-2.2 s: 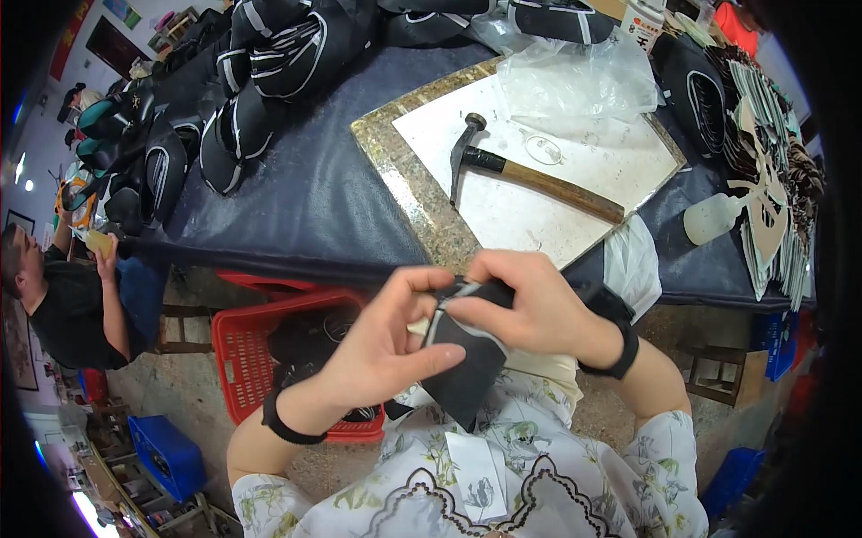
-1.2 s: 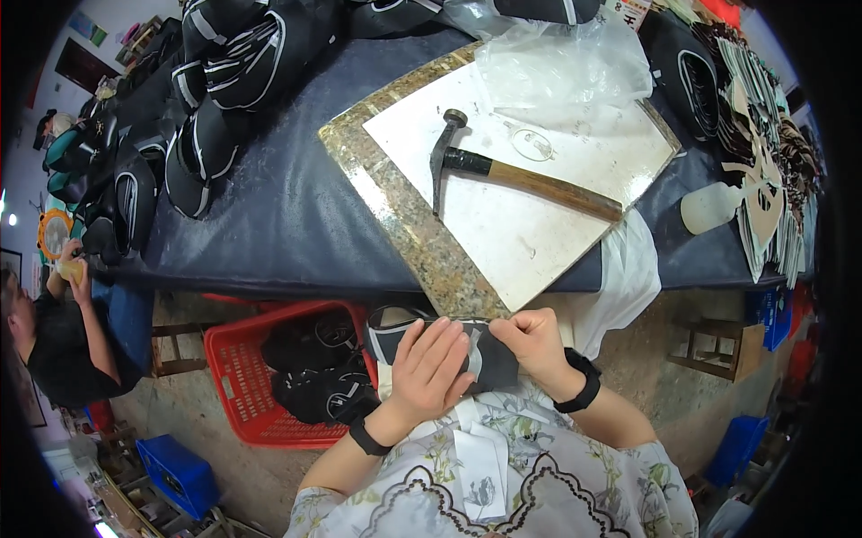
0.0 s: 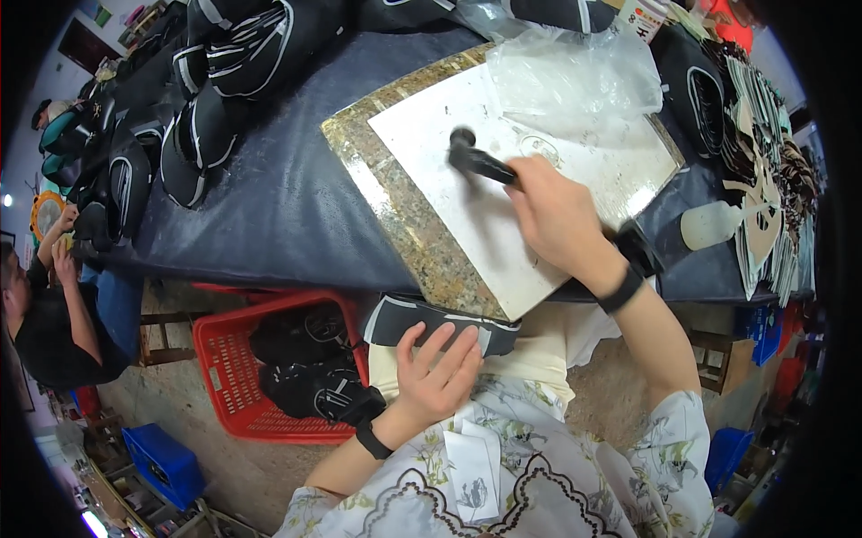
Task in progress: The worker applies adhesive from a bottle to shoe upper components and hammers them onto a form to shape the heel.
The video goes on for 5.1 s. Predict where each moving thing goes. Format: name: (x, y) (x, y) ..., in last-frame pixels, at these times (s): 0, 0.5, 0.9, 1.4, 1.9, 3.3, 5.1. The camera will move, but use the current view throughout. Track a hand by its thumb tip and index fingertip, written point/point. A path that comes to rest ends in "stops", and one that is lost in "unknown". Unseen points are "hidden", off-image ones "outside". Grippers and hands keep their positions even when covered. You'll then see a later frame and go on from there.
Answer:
wooden-handled hammer: (525, 182) (574, 314) (541, 317) (541, 247) (515, 179) (510, 186) (510, 186)
black shoe upper with gray trim: (439, 325) (436, 326) (427, 323) (443, 329) (383, 407) (433, 245) (711, 94)
left hand: (470, 358)/(474, 349) (471, 358)/(477, 350) (474, 361)/(479, 350) (472, 355)/(466, 322) (312, 492)/(260, 375) (375, 302)/(394, 206) (728, 83)/(720, 62)
right hand: (517, 195)/(516, 179) (554, 338)/(576, 320) (523, 332)/(553, 315) (524, 258)/(551, 246) (515, 202)/(514, 164) (622, 223)/(561, 129) (715, 158)/(713, 151)

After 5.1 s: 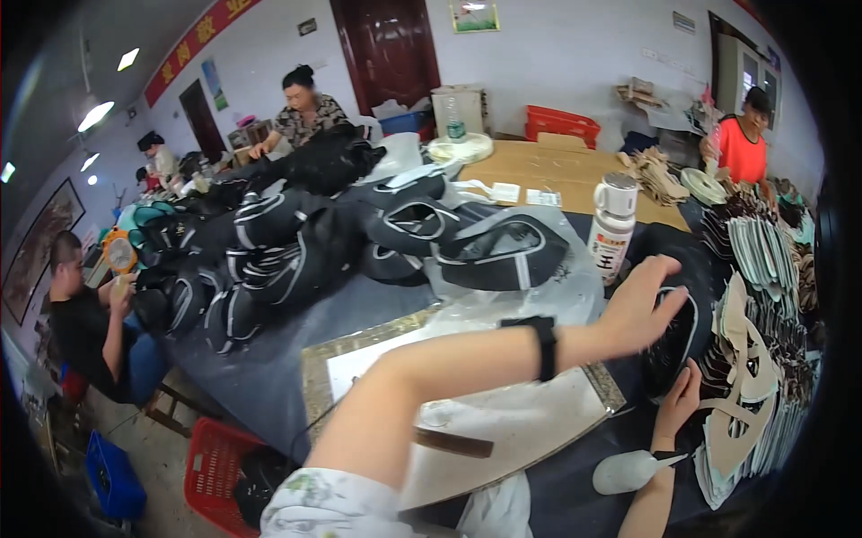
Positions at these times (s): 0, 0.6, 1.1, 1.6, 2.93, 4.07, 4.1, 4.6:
black shoe upper with gray trim: (275, 218) (275, 218) (273, 211) (203, 142) (338, 430) (349, 425) (350, 426) (334, 416)
right hand: (688, 371)/(690, 361) (750, 465)/(759, 446) (720, 509)/(730, 484) (650, 471)/(635, 457) (337, 481)/(334, 471) (389, 461)/(371, 443) (388, 461)/(372, 443) (350, 467)/(339, 454)

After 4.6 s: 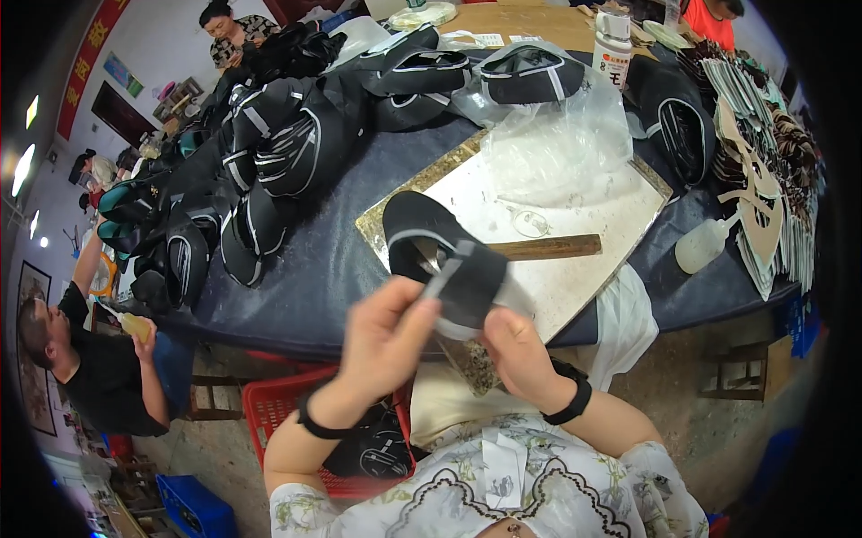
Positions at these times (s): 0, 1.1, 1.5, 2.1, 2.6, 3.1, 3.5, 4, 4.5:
wooden-handled hammer: (510, 250) (510, 250) (510, 250) (510, 250) (510, 250) (510, 250) (510, 250) (512, 257) (570, 371)
black shoe upper with gray trim: (444, 262) (497, 381) (486, 376) (484, 376) (487, 374) (492, 372) (492, 370) (501, 368) (487, 376)
left hand: (435, 301)/(435, 305) (485, 383)/(488, 364) (483, 386)/(486, 364) (477, 394)/(487, 374) (468, 398)/(488, 375) stops
right hand: (491, 310)/(467, 305) (520, 373)/(513, 360) (510, 378)/(508, 364) (521, 375)/(509, 369) (520, 374)/(509, 371) (526, 371)/(512, 368) (527, 367)/(513, 363) (491, 272)/(473, 246) (554, 387)/(552, 362)

